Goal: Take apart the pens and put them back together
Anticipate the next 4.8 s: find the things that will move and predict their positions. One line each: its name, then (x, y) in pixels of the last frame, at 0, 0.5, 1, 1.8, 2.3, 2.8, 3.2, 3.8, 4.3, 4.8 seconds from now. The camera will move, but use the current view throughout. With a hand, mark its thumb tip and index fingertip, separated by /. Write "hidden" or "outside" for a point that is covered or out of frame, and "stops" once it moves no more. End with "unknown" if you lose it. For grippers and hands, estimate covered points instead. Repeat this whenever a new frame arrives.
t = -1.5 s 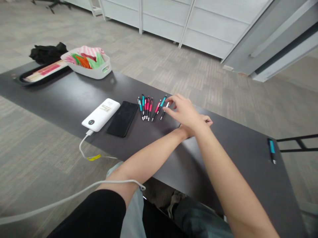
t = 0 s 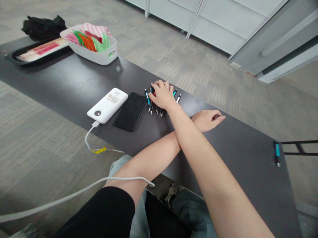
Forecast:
teal pen (barrel): (151, 100) (152, 103) (161, 78) (219, 117) (218, 117) (220, 119) (219, 118) (217, 120) (223, 117) (227, 117)
left hand: (223, 118)/(222, 122) (224, 116)/(221, 120) (222, 116)/(219, 120) (219, 103)/(215, 106) (218, 99)/(213, 107) (221, 101)/(214, 107) (223, 100)/(214, 108) (219, 100)/(210, 106) (199, 113)/(204, 111) (213, 111)/(212, 105)
right hand: (147, 94)/(148, 88) (147, 92)/(148, 86) (157, 69)/(161, 63) (221, 116)/(212, 122) (216, 114)/(208, 121) (215, 115)/(212, 120) (213, 115)/(211, 118) (210, 115)/(213, 116) (219, 111)/(217, 114) (227, 112)/(214, 114)

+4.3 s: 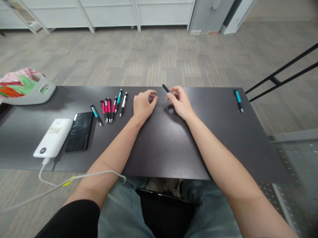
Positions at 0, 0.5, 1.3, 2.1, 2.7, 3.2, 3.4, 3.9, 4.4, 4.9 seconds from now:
teal pen (barrel): (170, 93) (169, 92) (164, 96) (167, 97) (163, 95) (163, 94) (167, 96) (167, 95) (165, 94) (167, 97)
left hand: (156, 99)/(157, 95) (161, 92)/(159, 87) (161, 80)/(158, 90) (164, 84)/(158, 91) (163, 81)/(156, 91) (163, 79)/(156, 90) (162, 80)/(155, 90) (159, 80)/(154, 88) (166, 84)/(160, 90) (164, 84)/(159, 92)
right hand: (162, 90)/(168, 92) (163, 88)/(163, 94) (154, 97)/(158, 101) (156, 96)/(160, 97) (157, 95)/(160, 98) (157, 95)/(160, 97) (158, 96)/(161, 96) (158, 96)/(163, 94) (158, 93)/(160, 97) (157, 94)/(158, 94)

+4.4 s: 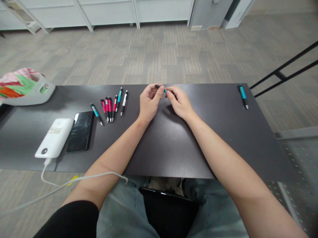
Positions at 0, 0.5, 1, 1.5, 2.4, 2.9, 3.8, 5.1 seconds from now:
teal pen (barrel): (166, 91) (168, 95) (171, 94) (175, 92) (175, 88) (176, 90) (179, 92) hidden
black pen grip section: hidden hidden (155, 86) (148, 82) (159, 93) (162, 97) stops
thin white ink refill: hidden hidden (163, 90) (165, 88) (169, 83) (172, 82) (169, 88) (173, 83)
small metal pen spring: hidden hidden hidden hidden (166, 80) (169, 79) (165, 86) (165, 95)
left hand: (168, 81)/(161, 88) (166, 81)/(160, 90) (159, 75)/(155, 86) (148, 73)/(149, 79) (152, 74)/(151, 87) (161, 104)/(164, 91) (165, 98)/(163, 90) (163, 100)/(167, 91)
right hand: (160, 90)/(161, 94) (158, 91)/(160, 92) (159, 92)/(162, 92) (162, 87)/(166, 92) (167, 81)/(169, 88) (170, 80)/(171, 87) (168, 89)/(172, 93) (171, 82)/(175, 89)

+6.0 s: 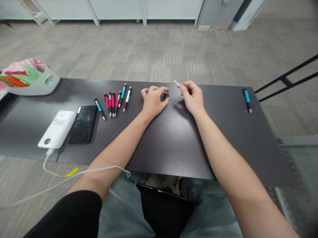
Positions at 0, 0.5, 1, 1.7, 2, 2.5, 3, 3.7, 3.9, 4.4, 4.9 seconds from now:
teal pen (barrel): hidden hidden (181, 93) (180, 94) (180, 93) (181, 94) hidden hidden hidden (184, 86) (185, 93)
thin white ink refill: (177, 83) (176, 85) (172, 88) (171, 89) (170, 89) (171, 91) (175, 90) (179, 100) (175, 95) (170, 96) (171, 95)
left hand: (166, 100)/(170, 93) (171, 102)/(175, 97) (169, 101)/(172, 97) (166, 99)/(168, 100) (165, 98)/(167, 99) (168, 88)/(165, 89) (166, 86)/(165, 91) (175, 108)/(182, 107) (173, 105)/(179, 105) (172, 100)/(174, 95) (165, 99)/(166, 92)
right hand: (175, 81)/(178, 89) (175, 84)/(178, 90) (171, 89)/(175, 93) (170, 90)/(173, 94) (170, 91)/(172, 94) (169, 92)/(172, 95) (191, 74)/(185, 80) (180, 72)/(178, 79) (178, 74)/(176, 79) (176, 82)/(176, 84) (178, 96)/(184, 93)

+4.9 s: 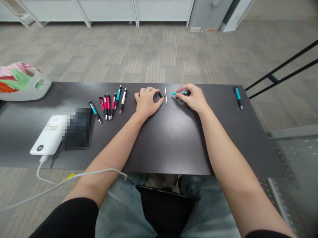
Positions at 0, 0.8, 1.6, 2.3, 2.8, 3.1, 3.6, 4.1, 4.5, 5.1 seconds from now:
teal pen (barrel): (179, 93) (178, 91) (178, 93) (176, 95) (178, 95) (177, 96) stops
left hand: (161, 99)/(161, 93) (162, 99)/(162, 93) (160, 97)/(164, 95) (160, 97)/(161, 98) (169, 97)/(170, 100) (168, 96)/(170, 98) (136, 71)/(128, 85) (153, 96)/(154, 93) (157, 101)/(159, 96) (168, 99)/(170, 97)
right hand: (173, 95)/(178, 93) (171, 92)/(175, 84) (171, 88)/(173, 82) (169, 93)/(172, 86) (172, 93)/(173, 87) (171, 95)/(171, 88) (186, 76)/(184, 78) (176, 88)/(178, 89) (170, 99)/(169, 95) (173, 97)/(172, 90)

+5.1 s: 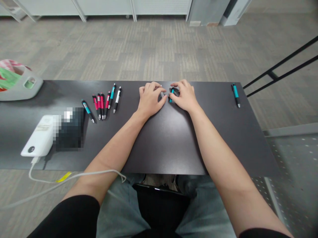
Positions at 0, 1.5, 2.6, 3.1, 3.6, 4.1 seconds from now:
teal pen (barrel): (172, 95) (177, 86) (169, 91) (166, 89) (176, 83) (183, 80)
thin white ink refill: (162, 93) (162, 93) (162, 93) (162, 93) (163, 93) (174, 105)
left hand: (164, 97)/(167, 95) (163, 92)/(162, 92) (169, 89)/(158, 92) (168, 87)/(162, 88) (162, 100)/(161, 96) (165, 105)/(162, 106)
right hand: (170, 95)/(169, 88) (166, 79)/(177, 72) (162, 87)/(175, 85) (159, 94)/(166, 90) (164, 80)/(171, 79) (175, 72)/(177, 75)

